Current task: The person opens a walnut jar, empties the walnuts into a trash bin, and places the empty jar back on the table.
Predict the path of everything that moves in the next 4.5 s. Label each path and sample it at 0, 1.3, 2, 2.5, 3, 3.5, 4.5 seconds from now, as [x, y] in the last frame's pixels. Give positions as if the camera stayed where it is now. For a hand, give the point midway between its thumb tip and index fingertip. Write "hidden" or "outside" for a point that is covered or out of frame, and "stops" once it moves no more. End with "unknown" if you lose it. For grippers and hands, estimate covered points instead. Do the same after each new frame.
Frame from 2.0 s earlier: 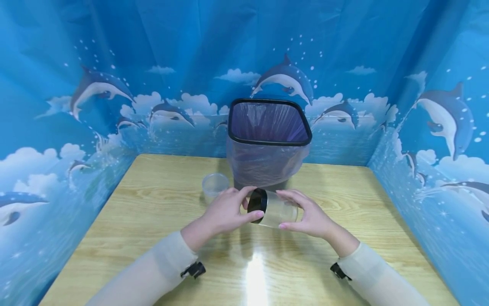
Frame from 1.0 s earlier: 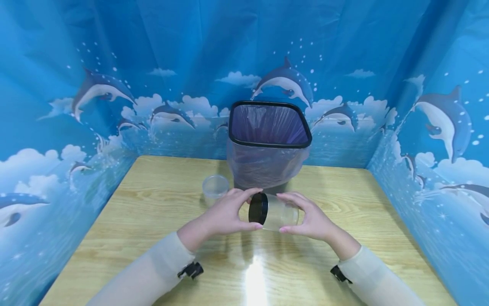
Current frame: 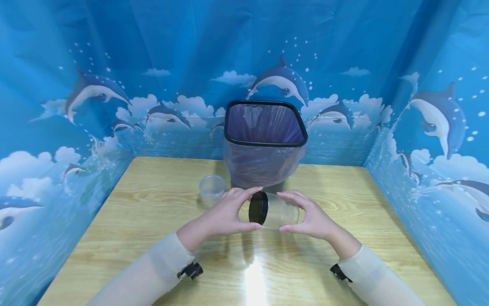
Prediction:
black round jar lid: [258, 208] [256, 209] [257, 210] [257, 211] [259, 212] [261, 212] [276, 206]
left hand: [261, 207] [259, 208] [260, 209] [260, 210] [262, 211] [262, 212] [251, 208]

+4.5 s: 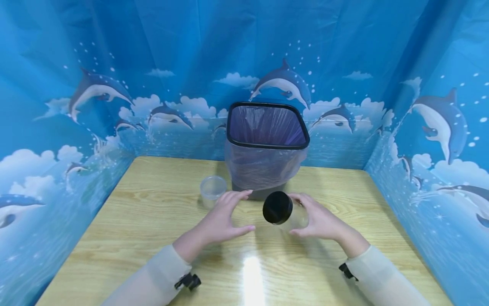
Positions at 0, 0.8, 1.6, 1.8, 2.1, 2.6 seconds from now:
clear plastic jar: [287, 213] [299, 208] [304, 204] [304, 203] [303, 201] [307, 197]
black round jar lid: [277, 207] [293, 199] [300, 191] [301, 190] [301, 187] [307, 185]
left hand: [252, 209] [240, 205] [233, 202] [230, 200] [228, 199] [225, 197]
right hand: [288, 213] [301, 207] [307, 201] [308, 200] [308, 198] [311, 195]

